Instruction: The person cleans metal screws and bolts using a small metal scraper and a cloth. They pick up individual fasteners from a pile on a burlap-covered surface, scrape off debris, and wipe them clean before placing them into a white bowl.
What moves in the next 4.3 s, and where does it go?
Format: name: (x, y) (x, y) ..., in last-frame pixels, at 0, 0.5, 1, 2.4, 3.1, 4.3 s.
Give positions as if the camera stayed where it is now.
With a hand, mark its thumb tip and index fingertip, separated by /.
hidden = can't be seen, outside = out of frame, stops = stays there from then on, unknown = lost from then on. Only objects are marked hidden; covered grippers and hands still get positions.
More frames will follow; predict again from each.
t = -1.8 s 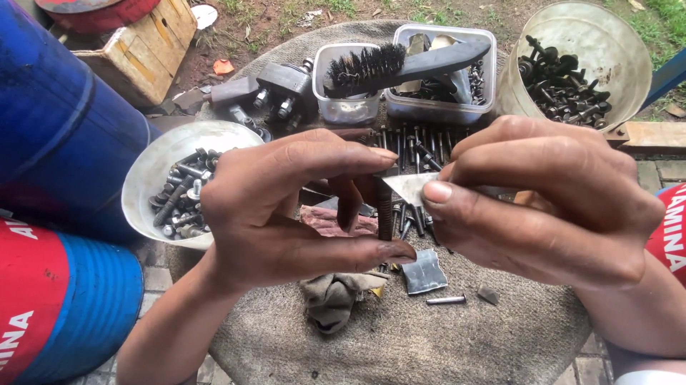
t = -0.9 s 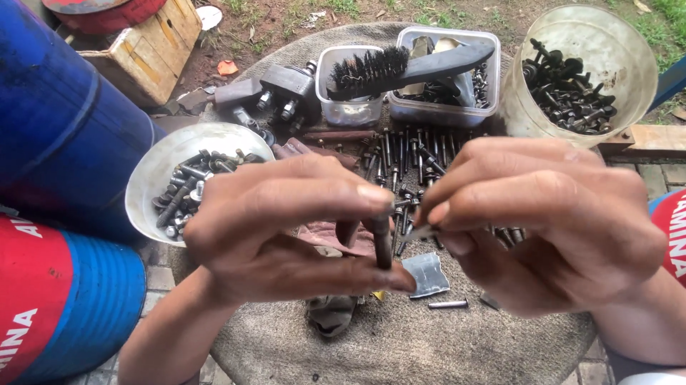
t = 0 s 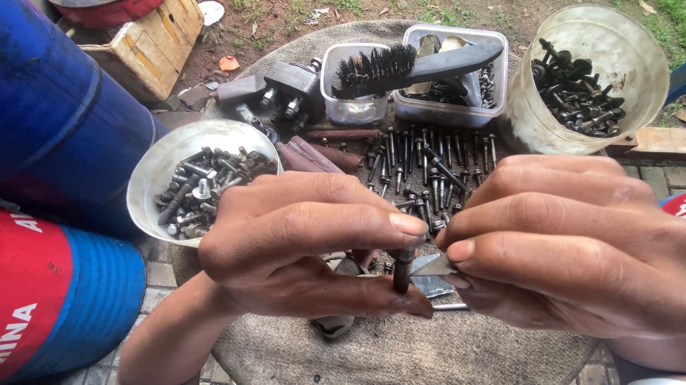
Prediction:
flat metal scraper blade: (437, 266) (428, 241) (429, 248) (434, 264) (448, 268) (445, 273)
dark hex-head bolt: (402, 267) (389, 232) (390, 235) (395, 252) (400, 248) (406, 256)
left hand: (425, 308)/(395, 222) (420, 288)/(367, 180) (415, 288)/(370, 184) (416, 300)/(386, 207) (406, 311)/(393, 194) (414, 325)/(402, 202)
right hand: (453, 300)/(457, 240) (435, 272)/(459, 228) (427, 267)/(459, 239) (431, 297)/(455, 255) (453, 308)/(487, 263) (449, 313)/(476, 269)

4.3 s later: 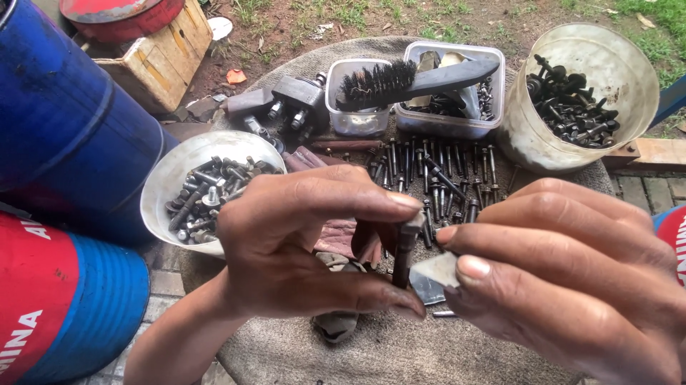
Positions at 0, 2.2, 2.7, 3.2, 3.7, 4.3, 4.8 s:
dark hex-head bolt: (404, 251) (411, 258) (410, 255) (407, 255) (417, 258) (421, 248) (426, 251)
left hand: (412, 316)/(400, 202) (416, 288)/(427, 219) (410, 284)/(427, 215) (408, 277)/(430, 212) (395, 274)/(433, 216) (392, 272)/(424, 206) (406, 272)/(426, 199)

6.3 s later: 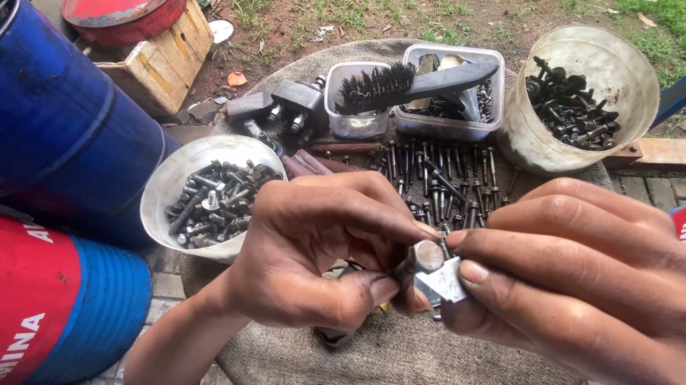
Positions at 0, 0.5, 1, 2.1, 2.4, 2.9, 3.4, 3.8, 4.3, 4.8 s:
flat metal scraper blade: (444, 280) (435, 190) (418, 143) hidden hidden (355, 238) stops
dark hex-head bolt: (422, 259) (404, 181) hidden hidden hidden hidden hidden hidden hidden hidden
short silver bolt: hidden hidden hidden hidden hidden hidden hidden hidden (208, 223) (321, 307)
left hand: (401, 286)/(427, 232) (393, 205)/(398, 182) (404, 177)/(400, 171) (249, 174)/(223, 181) (202, 200)/(202, 184) (207, 178)/(216, 170) (189, 191)/(197, 181) (200, 188)/(207, 176) (217, 246)/(206, 235) (312, 348)/(313, 320)
right hand: (440, 319)/(460, 270) (440, 186)/(459, 191) (418, 129)/(439, 131) (393, 167)/(394, 147) (341, 256)/(320, 242) (236, 169)/(233, 178) (227, 175)/(213, 177) (209, 178)/(191, 173) (226, 237)/(200, 221) (339, 321)/(321, 284)

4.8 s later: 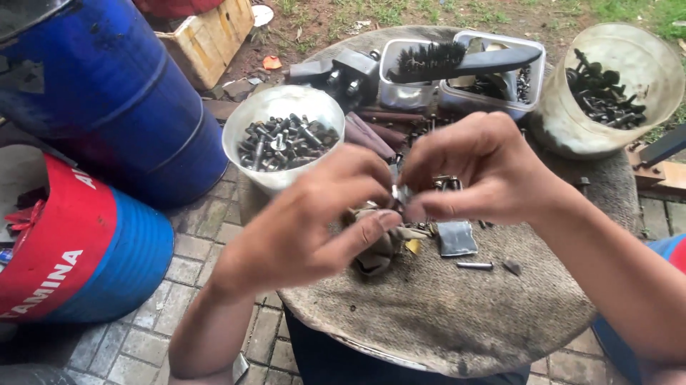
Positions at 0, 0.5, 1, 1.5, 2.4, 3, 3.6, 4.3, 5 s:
short shiny flanged bolt: hidden hidden hidden (299, 133) (309, 145) (325, 263) (325, 263) (322, 261) (303, 220)
long dark threaded stud: hidden hidden hidden hidden hidden hidden (259, 128) (263, 185) (273, 156)
left hand: (394, 220)/(388, 212) (248, 157)/(251, 141) (253, 145)/(260, 138) (253, 135)/(255, 133) (236, 129)/(245, 141) (242, 154)/(259, 137) (229, 132)/(237, 87) (292, 205)/(240, 149) (300, 172)/(255, 125)
right hand: (411, 210)/(396, 186) (296, 111)/(292, 98) (288, 144)/(283, 146) (290, 136)/(278, 135) (299, 140)/(274, 144) (283, 148)/(271, 142) (279, 142)/(276, 146) (333, 277)/(328, 259) (315, 235)/(290, 207)

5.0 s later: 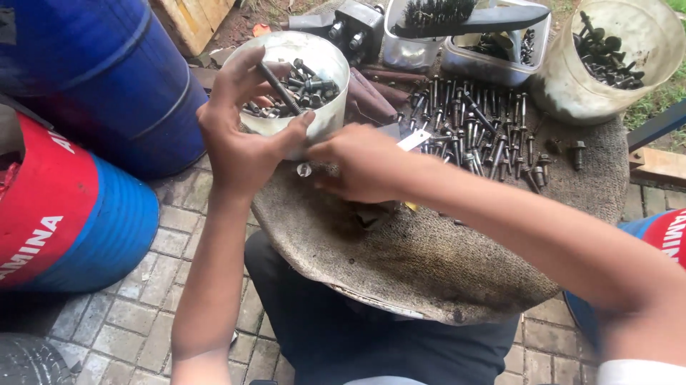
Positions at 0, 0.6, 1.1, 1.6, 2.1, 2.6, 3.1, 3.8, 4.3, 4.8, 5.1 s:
short shiny flanged bolt: (305, 170) (285, 82) hidden hidden hidden hidden hidden hidden hidden hidden hidden
long dark threaded stud: (280, 89) (254, 96) (366, 96) (480, 4) (471, 72) (465, 95) (469, 97) (475, 89) (477, 95) (478, 95) (469, 88)
pinkish abrasive cloth: (383, 146) (383, 146) (421, 128) (468, 106) (487, 57) (459, 111) (464, 97) (500, 83) (483, 109) stops
left hand: (307, 110)/(262, 52) (288, 118)/(232, 61) (386, 123)/(364, 46) (484, 30)/outside (473, 112)/(488, 15) (471, 138)/(488, 52) (472, 139)/(490, 53) (474, 139)/(492, 38) (483, 131)/(499, 55) (472, 131)/(498, 41) (460, 121)/(487, 33)
right hand: (317, 186)/(292, 157) (285, 86)/(293, 82) (390, 154)/(384, 148) (461, 59)/(462, 71) (497, 89)/(497, 73) (480, 111)/(481, 96) (484, 111)/(480, 97) (507, 96)/(495, 83) (467, 129)/(465, 137) (466, 134)/(468, 139) (503, 102)/(459, 115)

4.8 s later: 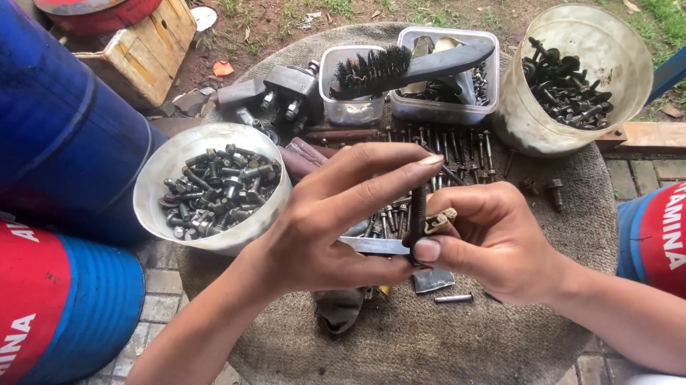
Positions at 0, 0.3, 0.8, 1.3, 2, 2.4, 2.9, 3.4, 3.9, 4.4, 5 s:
long dark threaded stud: (418, 219) (407, 205) (406, 200) (399, 180) (402, 211) (406, 212) (404, 221) (404, 213) (395, 191) (404, 186) (404, 164)
pinkish abrasive cloth: (441, 222) (436, 220) (433, 190) (428, 178) (401, 234) (388, 246) (404, 218) (388, 241) (430, 182) (419, 181) (421, 185)
left hand: (422, 253)/(426, 163) (407, 235)/(414, 148) (406, 222)/(412, 146) (401, 217)/(408, 128) (412, 274)/(419, 158) (408, 281)/(434, 174) (405, 283)/(433, 172) (406, 275)/(432, 169) (401, 235)/(415, 125) (406, 239)/(417, 124) (415, 207)/(423, 147)
right hand: (417, 250)/(422, 248) (452, 210)/(408, 218) (426, 212)/(420, 175) (447, 204)/(444, 169) (422, 234)/(427, 206) (408, 236)/(417, 220) (416, 233)/(422, 218) (416, 226)/(421, 210) (443, 189)/(442, 173) (426, 200)/(418, 192) (417, 211)/(429, 196)

